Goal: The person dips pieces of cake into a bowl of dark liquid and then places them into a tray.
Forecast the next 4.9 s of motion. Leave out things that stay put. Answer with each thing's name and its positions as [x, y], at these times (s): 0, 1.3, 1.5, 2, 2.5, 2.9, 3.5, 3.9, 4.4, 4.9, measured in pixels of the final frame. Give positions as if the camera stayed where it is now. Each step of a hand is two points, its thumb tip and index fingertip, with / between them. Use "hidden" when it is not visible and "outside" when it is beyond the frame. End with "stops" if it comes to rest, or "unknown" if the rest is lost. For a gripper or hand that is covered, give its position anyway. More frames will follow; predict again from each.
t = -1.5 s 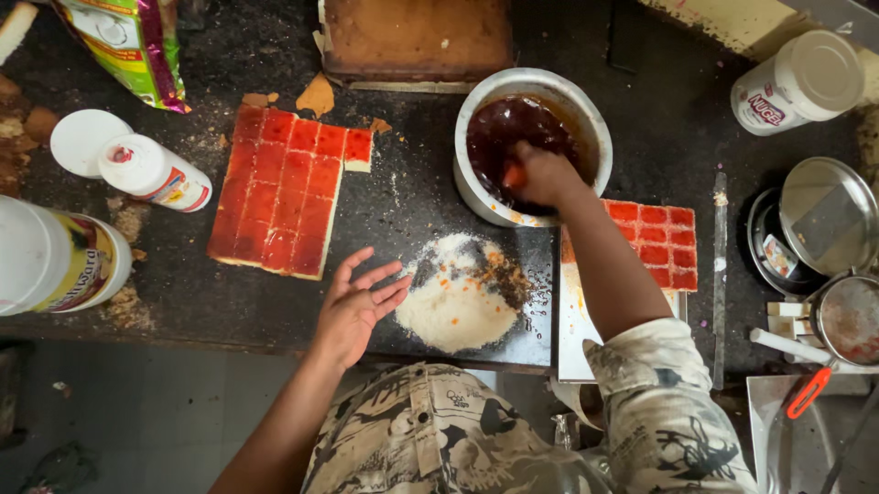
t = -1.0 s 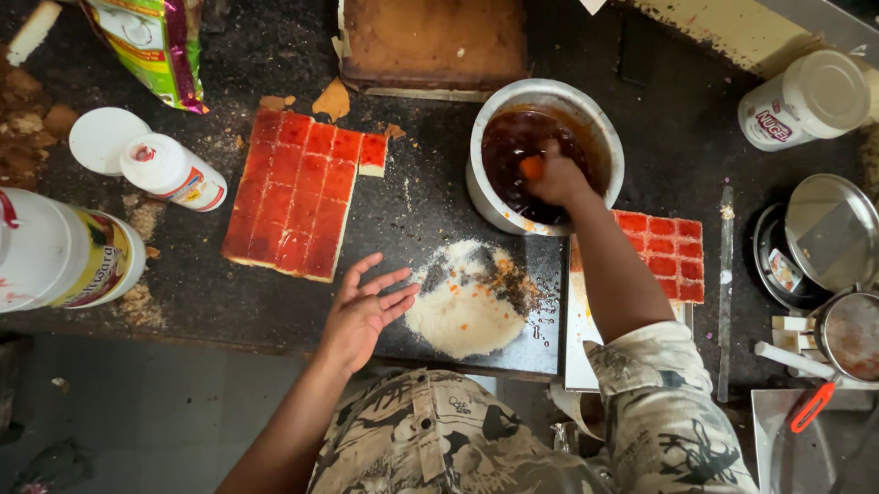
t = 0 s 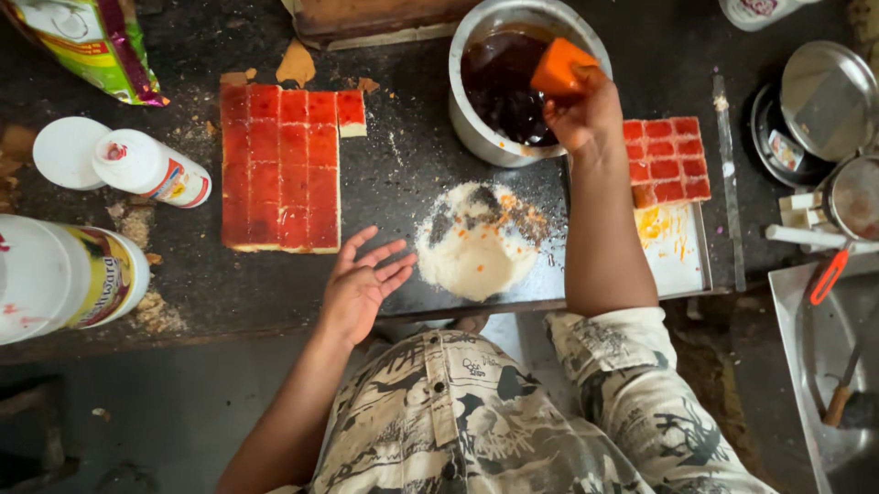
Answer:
red-topped cake square: [563, 69] [493, 218] [495, 223] [491, 228] [595, 208] [634, 191] [626, 184] stops
red-topped cake square: [352, 110] [352, 110] [352, 110] [352, 110] [352, 110] [352, 110] [352, 110] [353, 112] [395, 138] [513, 102]
left hand: [377, 275]/[374, 229] [368, 278]/[378, 237] [378, 277]/[382, 235] [389, 279]/[385, 234] [402, 263]/[407, 218] [448, 258]/[452, 217] [408, 260]/[406, 218] [338, 289]/[327, 244] [331, 277]/[317, 235] [400, 252]/[388, 212]
right hand: [577, 67]/[565, 65] [490, 231]/[521, 198] [509, 219]/[511, 214] [499, 229]/[512, 207] [583, 222]/[599, 197] [590, 219]/[642, 209] [553, 205]/[603, 194] [363, 144]/[383, 94] [414, 139]/[417, 123] [515, 104]/[531, 59]

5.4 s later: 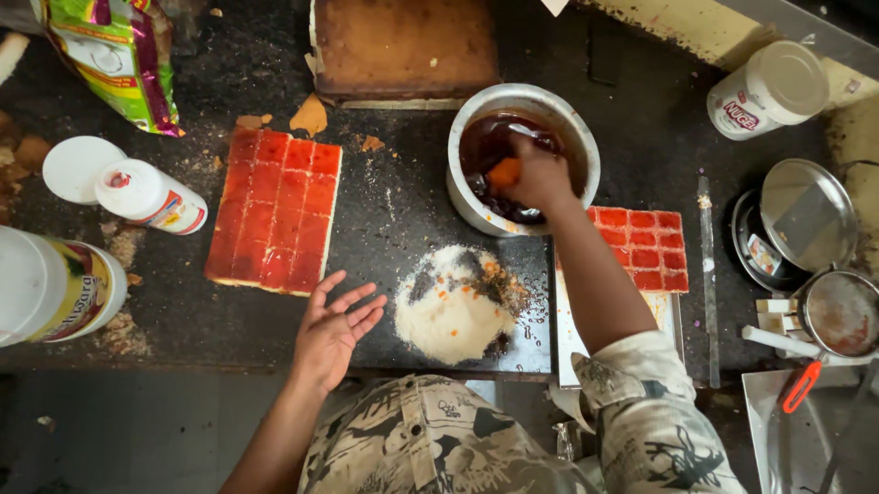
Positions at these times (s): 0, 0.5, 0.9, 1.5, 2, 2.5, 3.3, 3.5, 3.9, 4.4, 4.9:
red-topped cake square: [504, 173] [516, 190] [511, 175] [503, 175] [528, 157] [536, 148] [452, 257] [445, 254] [438, 252] [403, 280] [416, 281]
right hand: [506, 185]/[524, 135] [517, 202]/[522, 157] [508, 192]/[517, 143] [509, 188]/[507, 152] [531, 182]/[523, 147] [548, 156]/[546, 136] [462, 255]/[476, 232] [442, 268]/[462, 233] [436, 258]/[459, 224] [404, 287]/[418, 257] [427, 296]/[432, 249]

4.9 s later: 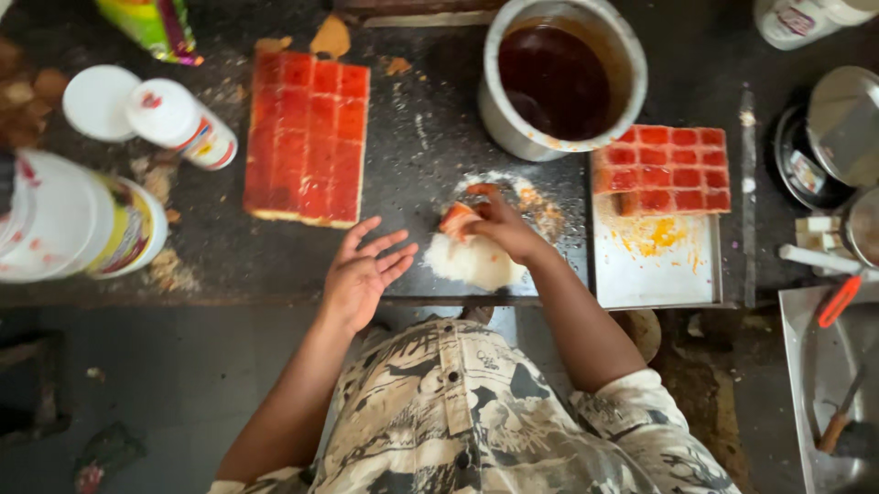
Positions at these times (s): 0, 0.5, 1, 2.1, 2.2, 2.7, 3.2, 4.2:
red-topped cake square: [459, 221] [613, 244] [603, 203] [621, 200] stops
red-topped cake square: [345, 203] [345, 203] [345, 203] [344, 205] [364, 204] [571, 95] [566, 102] [566, 107]
left hand: [378, 265]/[376, 221] [427, 252]/[437, 207] [450, 253]/[459, 212] [299, 271]/[289, 237] [305, 254]/[302, 226] [405, 259]/[399, 218] [409, 272]/[395, 233] [409, 264]/[398, 227]
right hand: [468, 238]/[469, 190] [590, 258]/[650, 241] [581, 223]/[629, 209] [360, 239]/[379, 172] [372, 230]/[395, 173] [564, 104]/[580, 56] [565, 108]/[580, 49] [568, 126]/[557, 78]

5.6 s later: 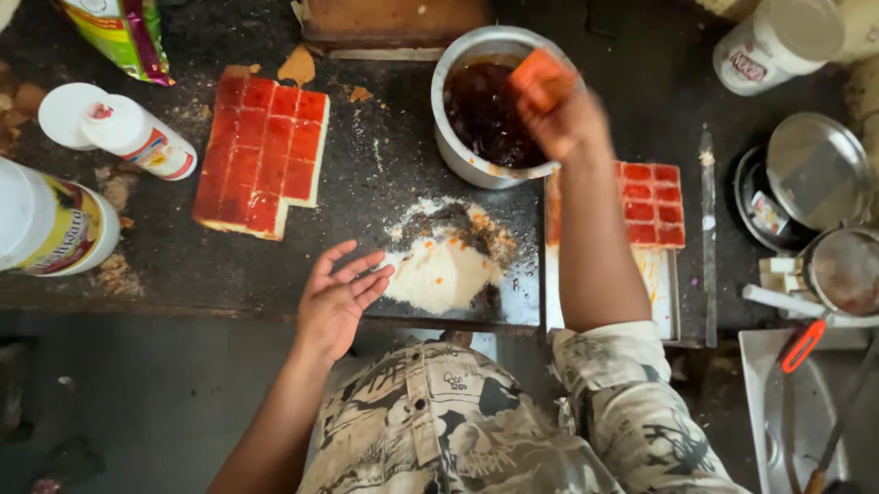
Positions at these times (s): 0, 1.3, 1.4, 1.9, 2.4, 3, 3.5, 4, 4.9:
red-topped cake square: [541, 80] [511, 260] [507, 279] [505, 271] [493, 277] [486, 272] [593, 296] [664, 280] [675, 270]
red-topped cake square: [301, 181] [301, 181] [301, 181] [301, 181] [301, 181] [301, 181] [301, 181] [301, 181] [331, 199]
left hand: [355, 287]/[351, 247] [313, 289]/[322, 249] [315, 290]/[325, 250] [349, 279]/[361, 242] [354, 284]/[366, 246] [360, 284]/[373, 247] [397, 278]/[411, 245] [462, 278]/[468, 245] [259, 256]/[261, 234]
right hand: [553, 75]/[549, 55] [508, 266]/[534, 257] [506, 278]/[531, 273] [511, 275]/[519, 267] [499, 283]/[511, 270] [475, 282]/[520, 247] [592, 299]/[621, 288] [639, 283]/[684, 287] [345, 218]/[363, 162]

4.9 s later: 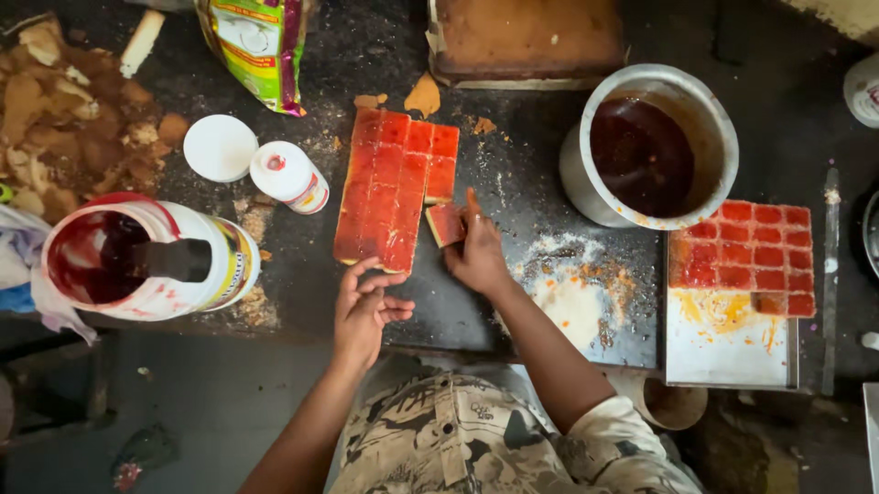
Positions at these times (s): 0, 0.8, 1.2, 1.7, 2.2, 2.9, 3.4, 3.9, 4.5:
red-topped cake square: [445, 225] [626, 164] [627, 156] [618, 166] [680, 138] [659, 140] [685, 194] [601, 302] [592, 276]
left hand: [376, 283]/[374, 260] [462, 278]/[452, 247] [462, 294]/[447, 259] [464, 289]/[451, 252] [462, 287]/[451, 251] [481, 293]/[471, 258] [467, 284]/[466, 253] [458, 304]/[465, 272] [448, 295]/[455, 264]
right hand: [449, 240]/[472, 185] [618, 175]/[641, 125] [619, 167]/[636, 112] [605, 191]/[605, 124] [676, 135]/[672, 112] [658, 140]/[657, 132] [682, 194]/[677, 188] [599, 302]/[614, 296] [582, 288]/[615, 263]

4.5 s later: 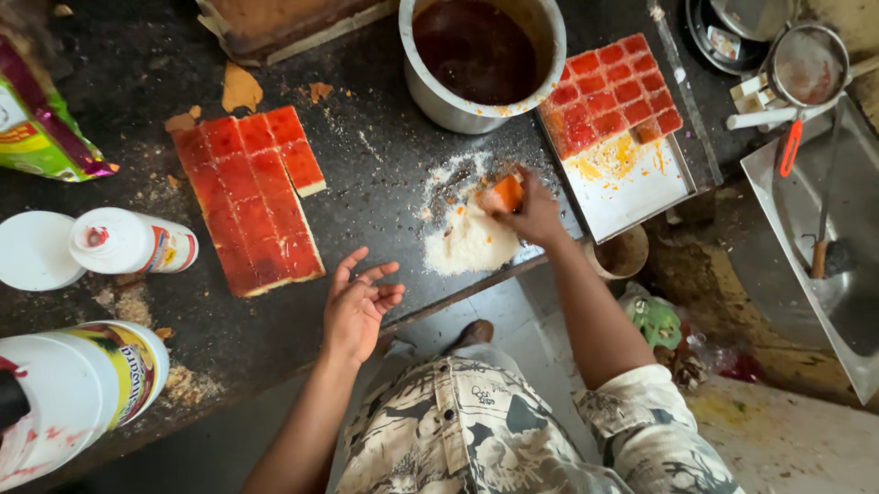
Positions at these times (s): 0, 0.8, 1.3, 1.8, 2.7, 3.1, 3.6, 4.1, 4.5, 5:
red-topped cake square: [501, 195] [490, 199] [495, 202] [638, 149] [644, 141] [644, 141] [644, 141] [644, 141] hidden hidden
red-topped cake square: [302, 166] [302, 166] [302, 166] [302, 166] [302, 166] [302, 166] [329, 171] [473, 79] [469, 73] [472, 88]
left hand: [369, 283]/[364, 249] [387, 270]/[375, 236] [424, 245]/[410, 209] [454, 235]/[442, 200] [406, 247]/[393, 216] [338, 304]/[317, 272] [308, 317]/[292, 283] [379, 263]/[363, 232] [390, 272]/[367, 242] [387, 264]/[365, 235]
right hand: [502, 209]/[520, 171] [480, 212]/[501, 165] [480, 217]/[503, 166] [611, 173]/[655, 154] [595, 156]/[638, 141] [317, 204]/[313, 134] [328, 179]/[358, 121] [476, 82]/[469, 19] [474, 68]/[473, 6] [485, 115]/[446, 65]

